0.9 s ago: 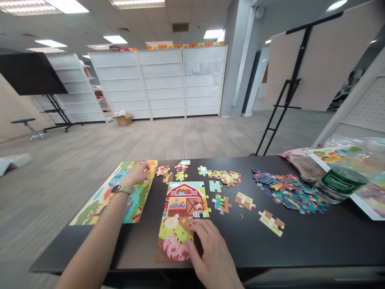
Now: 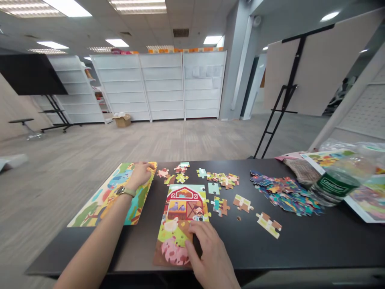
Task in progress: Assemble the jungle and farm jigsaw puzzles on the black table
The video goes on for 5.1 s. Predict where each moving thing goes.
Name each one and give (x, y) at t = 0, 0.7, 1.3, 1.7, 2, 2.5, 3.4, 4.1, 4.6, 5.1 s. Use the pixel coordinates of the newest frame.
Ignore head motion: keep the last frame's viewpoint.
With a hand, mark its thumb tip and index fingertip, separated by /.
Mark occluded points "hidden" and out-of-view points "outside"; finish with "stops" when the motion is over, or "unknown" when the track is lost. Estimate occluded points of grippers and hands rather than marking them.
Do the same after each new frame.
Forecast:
blue overalls puzzle piece: (220, 206) (220, 206) (220, 206) (220, 206) (220, 206) (220, 206) (220, 206) (220, 206) (220, 206) (219, 271)
green and brown spotted puzzle piece: (214, 177) (214, 177) (214, 177) (212, 177) (215, 179) (218, 182) (216, 182) (215, 183) (221, 179) (220, 180)
left hand: (150, 173)/(155, 170) (169, 182)/(175, 178) (180, 185)/(180, 183) (181, 190)/(178, 182) stops
right hand: (191, 241)/(187, 235) (191, 244)/(185, 237) (191, 247)/(185, 241) (220, 183)/(210, 174) (236, 185)/(228, 178) (235, 178)/(227, 172) (223, 187)/(221, 182) (214, 188)/(216, 185) (222, 190)/(219, 190) (229, 274)/(216, 256)

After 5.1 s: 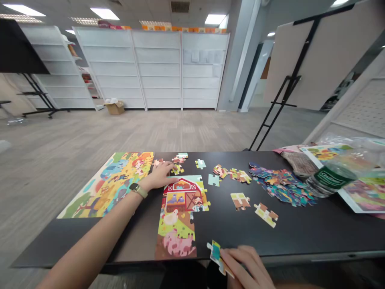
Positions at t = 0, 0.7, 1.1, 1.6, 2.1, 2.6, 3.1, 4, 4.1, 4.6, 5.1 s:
blue overalls puzzle piece: (218, 257) (202, 216) (211, 216) (208, 207) (210, 215) (207, 221) (199, 212) stops
left hand: (179, 179)/(177, 171) (179, 179)/(177, 171) (179, 178)/(178, 171) (179, 178)/(177, 171) (195, 206)/(201, 193) (191, 212)/(196, 202) (196, 208)/(195, 199) stops
right hand: (228, 260)/(216, 245) (204, 228)/(196, 216) (211, 226)/(209, 214) (212, 218)/(204, 211) (211, 224)/(207, 211) (210, 231)/(201, 219) (204, 229)/(196, 215) (269, 222)/(267, 207) (272, 221)/(266, 207) (220, 211)/(214, 205) (213, 188)/(211, 182)

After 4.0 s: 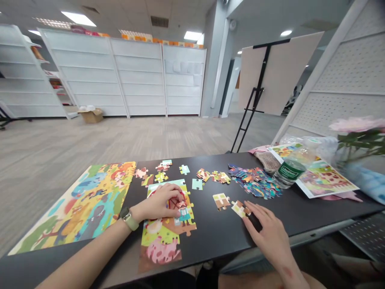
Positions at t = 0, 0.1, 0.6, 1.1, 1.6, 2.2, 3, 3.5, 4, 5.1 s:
green grass puzzle piece: hidden hidden hidden hidden (213, 174) (218, 179) (220, 193) stops
green and brown fence puzzle piece: (224, 177) (224, 177) (224, 177) (224, 177) hidden hidden (224, 208) (224, 210) stops
left hand: (182, 216)/(181, 206) (182, 216)/(181, 206) (181, 217)/(182, 205) (180, 217)/(181, 204) (179, 217)/(180, 204) (178, 216)/(181, 204) (179, 215)/(181, 204) (153, 177)/(155, 173) (161, 180)/(163, 178) (158, 176)/(160, 171)
right hand: (246, 217)/(244, 204) (249, 217)/(243, 204) (203, 215)/(198, 209) (196, 192)/(194, 187) (215, 184)/(214, 176) (218, 188)/(219, 180) (220, 201)/(219, 198) stops

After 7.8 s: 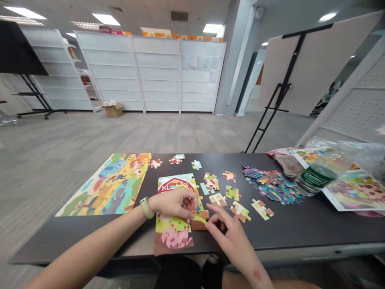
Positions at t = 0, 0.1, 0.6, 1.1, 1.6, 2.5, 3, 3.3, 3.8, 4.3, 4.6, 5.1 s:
brown and green path puzzle piece: (200, 219) (200, 223) (198, 229) (193, 234) stops
yellow-green puzzle piece: (182, 190) (182, 190) (182, 190) (182, 190) (182, 190) (182, 190) (182, 190) (182, 190) (189, 198) (203, 217) (223, 220) (240, 214)
cow face puzzle piece: hidden hidden hidden hidden hidden (141, 164) (165, 179) (171, 184) (177, 193) (187, 208) (186, 202) (186, 202)
left hand: (197, 223)/(194, 214) (197, 225)/(194, 217) (193, 225)/(194, 214) (178, 174)/(179, 175) (134, 151)/(139, 150) (144, 167)/(144, 162) (162, 181)/(172, 171) (174, 195)/(183, 180) (184, 206)/(192, 193) (191, 223)/(204, 209) (176, 197)/(187, 185) (169, 199)/(179, 184)
right hand: (208, 222)/(205, 208) (207, 223)/(202, 214) (206, 231)/(201, 225) (216, 220)/(209, 216) (206, 233)/(197, 223) (210, 230)/(202, 221) (210, 230)/(203, 221) (209, 228)/(202, 220) (209, 227)/(202, 219) (209, 226)/(205, 221) (230, 232)/(224, 227) (208, 220)/(200, 213)

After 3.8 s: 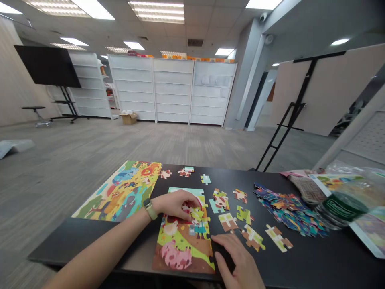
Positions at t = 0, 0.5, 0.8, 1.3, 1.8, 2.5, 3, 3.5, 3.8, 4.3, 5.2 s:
yellow-green puzzle piece: (197, 214) (212, 239) (233, 245) (251, 241) stops
cow face puzzle piece: (186, 208) (197, 225) (195, 218) (195, 218) (217, 242) (217, 223) (215, 224) (216, 230) (215, 229) (201, 225) (193, 214)
left hand: (192, 223)/(201, 209) (200, 243)/(214, 229) (184, 212)/(196, 201) (176, 213)/(187, 198) (176, 212)/(184, 198) outside/(197, 243) (178, 288)/(186, 246) (164, 271)/(166, 249) (162, 262)/(165, 246) (164, 248)/(166, 245) (188, 197)/(191, 197)
right hand: (218, 251)/(211, 241) (219, 250)/(214, 244) (241, 261)/(235, 253) (217, 242)/(209, 233) (224, 252)/(215, 251) (219, 248)/(212, 223) (217, 246)/(212, 224) (217, 244)/(214, 226) (215, 245)/(211, 227) (209, 233)/(200, 220) (200, 216)/(193, 216)

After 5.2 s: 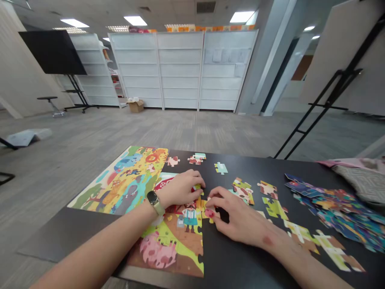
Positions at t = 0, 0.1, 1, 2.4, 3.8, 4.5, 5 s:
pale pink puzzle piece: (173, 161) (173, 161) (175, 162) (215, 235) (223, 190) stops
green and brown spotted puzzle piece: (243, 190) (243, 190) (243, 190) (243, 190) (242, 192) (244, 185) (244, 181)
left hand: (201, 189)/(204, 189) (203, 191)/(206, 190) (176, 165)/(179, 161) (209, 195)/(207, 200) (209, 203)/(213, 207) (211, 201)/(217, 197) (210, 202)/(217, 197)
right hand: (218, 215)/(208, 213) (216, 216)/(208, 215) (238, 191)/(224, 186) (220, 227)/(219, 226) (248, 179)/(234, 175) (239, 194)/(242, 181) (252, 184)/(251, 176)

